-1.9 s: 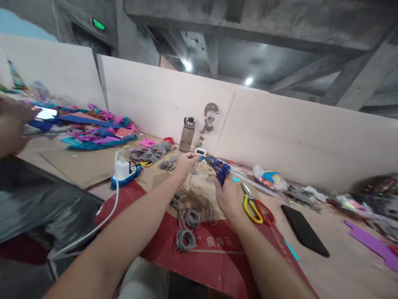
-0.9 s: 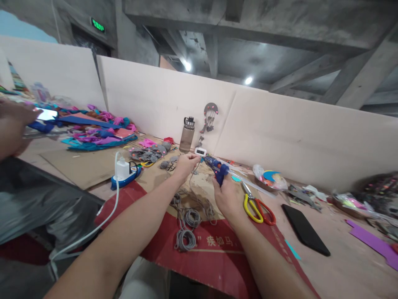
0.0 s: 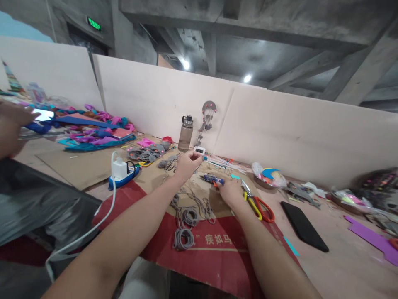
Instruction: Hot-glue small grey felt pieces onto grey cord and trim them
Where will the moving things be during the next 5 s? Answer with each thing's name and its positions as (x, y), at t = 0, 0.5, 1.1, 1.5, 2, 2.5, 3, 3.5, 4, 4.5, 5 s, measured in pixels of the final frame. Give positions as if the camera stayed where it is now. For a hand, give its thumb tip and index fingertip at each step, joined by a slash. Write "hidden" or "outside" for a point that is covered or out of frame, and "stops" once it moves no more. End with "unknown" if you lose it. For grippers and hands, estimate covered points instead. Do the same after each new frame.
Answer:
grey cord with small blue-grey piece: (202, 159) (211, 167) (214, 169) (214, 170) (216, 171) (217, 175) (216, 176) (214, 174) (202, 162) (182, 151) (197, 158)
left hand: (203, 158)/(202, 159) (209, 166)/(210, 167) (212, 167)/(211, 168) (213, 168)/(212, 169) (216, 169)/(214, 170) (217, 175)/(218, 173) (214, 177)/(218, 177) (212, 174)/(212, 176) (200, 161)/(200, 162) (183, 150)/(182, 151) (200, 156)/(197, 158)
right hand: (219, 181)/(223, 184) (215, 170)/(218, 169) (219, 170)/(220, 173) (220, 170)/(221, 174) (221, 170)/(219, 173) (222, 175)/(220, 177) (220, 177)/(218, 177) (218, 175)/(217, 170) (217, 174)/(215, 177) (220, 174)/(215, 178) (222, 181)/(223, 183)

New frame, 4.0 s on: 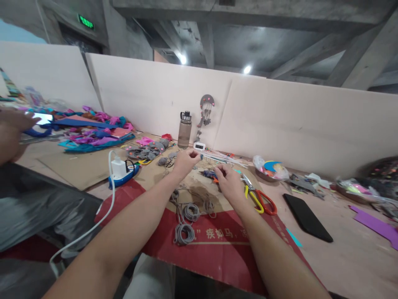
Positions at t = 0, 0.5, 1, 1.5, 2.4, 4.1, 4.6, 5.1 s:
blue hot glue gun: (211, 174) (211, 174) (211, 174) (214, 175) (229, 156) hidden (217, 161) (223, 160)
grey cord with small blue-grey piece: (201, 157) (180, 148) (196, 154) (203, 157) (197, 156) stops
left hand: (198, 157)/(199, 158) (181, 147)/(180, 148) (198, 151)/(196, 154) (205, 155)/(202, 157) (201, 153)/(197, 156) (199, 155)/(197, 158) (199, 156)/(197, 159) (199, 152)/(195, 156)
right hand: (217, 169)/(214, 172) (218, 168)/(214, 173) (222, 175)/(224, 177) (221, 185)/(220, 184) (224, 168)/(225, 162) unknown

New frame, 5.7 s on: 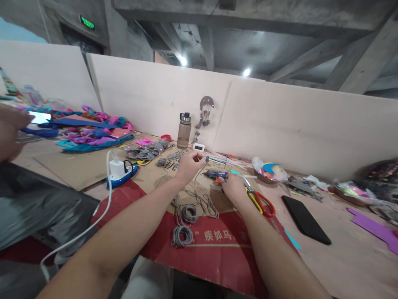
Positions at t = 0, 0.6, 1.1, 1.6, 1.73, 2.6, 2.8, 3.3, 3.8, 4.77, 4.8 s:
grey cord with small blue-grey piece: (206, 160) (213, 165) (214, 168) (215, 170) (215, 170) (212, 171) (212, 171) (215, 173) (209, 168) (187, 154) (187, 154)
left hand: (205, 159)/(205, 161) (210, 165)/(209, 167) (212, 168)/(211, 170) (214, 169)/(214, 172) (214, 168)/(216, 169) (210, 169)/(211, 171) (211, 170)/(212, 172) (217, 173)/(216, 173) (209, 165)/(207, 166) (187, 151)/(185, 152) (187, 151)/(185, 152)
right hand: (220, 177)/(224, 178) (216, 167)/(219, 164) (216, 167)/(215, 168) (218, 167)/(217, 171) (218, 167)/(217, 171) (216, 169)/(214, 170) (215, 170)/(213, 172) (217, 170)/(217, 175) (215, 171)/(214, 172) (228, 171)/(227, 178) (225, 173)/(224, 179)

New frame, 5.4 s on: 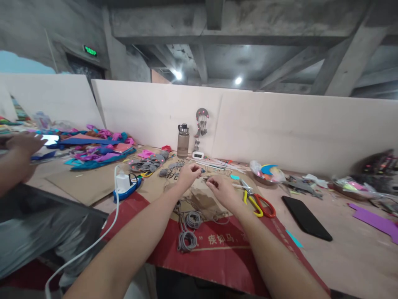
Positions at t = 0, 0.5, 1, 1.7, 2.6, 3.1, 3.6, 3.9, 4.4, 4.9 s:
blue hot glue gun: (206, 179) (206, 179) (206, 179) (206, 179) (206, 179) (206, 179) (206, 179) (206, 179) (206, 179) (219, 183)
grey cord with small blue-grey piece: (203, 172) (210, 175) (212, 177) (214, 175) (206, 169) (203, 167) stops
left hand: (201, 170)/(201, 171) (208, 174)/(208, 175) (211, 179)/(215, 181) (214, 175)/(213, 176) (207, 166)/(205, 167) (202, 165)/(202, 166) stops
right hand: (208, 183)/(208, 187) (215, 177)/(214, 174) (215, 177)/(215, 180) (220, 177)/(219, 175) (226, 176)/(226, 175) (220, 173)/(216, 170) (221, 177)/(220, 175) (219, 181)/(215, 181) (222, 177)/(216, 175) (219, 185)/(225, 186)

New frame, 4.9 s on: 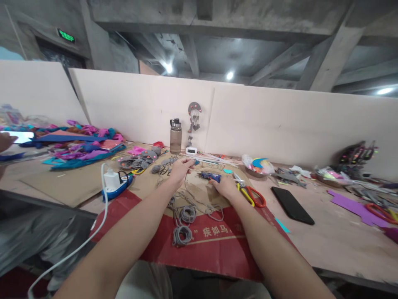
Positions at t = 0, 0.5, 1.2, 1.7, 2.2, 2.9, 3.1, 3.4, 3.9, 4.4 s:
blue hot glue gun: (212, 177) (219, 162) (213, 163) (208, 163) stops
right hand: (212, 180)/(219, 180) (221, 172)/(222, 167) unknown

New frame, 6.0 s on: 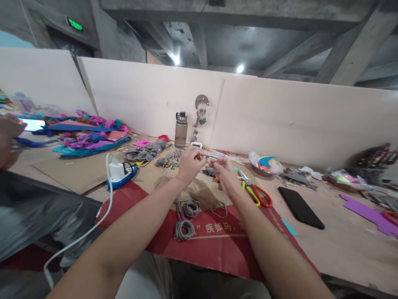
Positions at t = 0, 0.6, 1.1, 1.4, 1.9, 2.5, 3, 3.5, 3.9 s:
grey cord with small blue-grey piece: (206, 158) (212, 161) (212, 162) (213, 163) (214, 166) (212, 163) (211, 163) (213, 165) (215, 166)
left hand: (203, 157)/(205, 158) (210, 161)/(210, 162) (213, 161)/(212, 161) (214, 163)/(214, 162) (214, 166)/(214, 164) (212, 161)/(211, 163) (212, 162)/(210, 164) (213, 162)/(211, 165) (216, 165)/(214, 163)

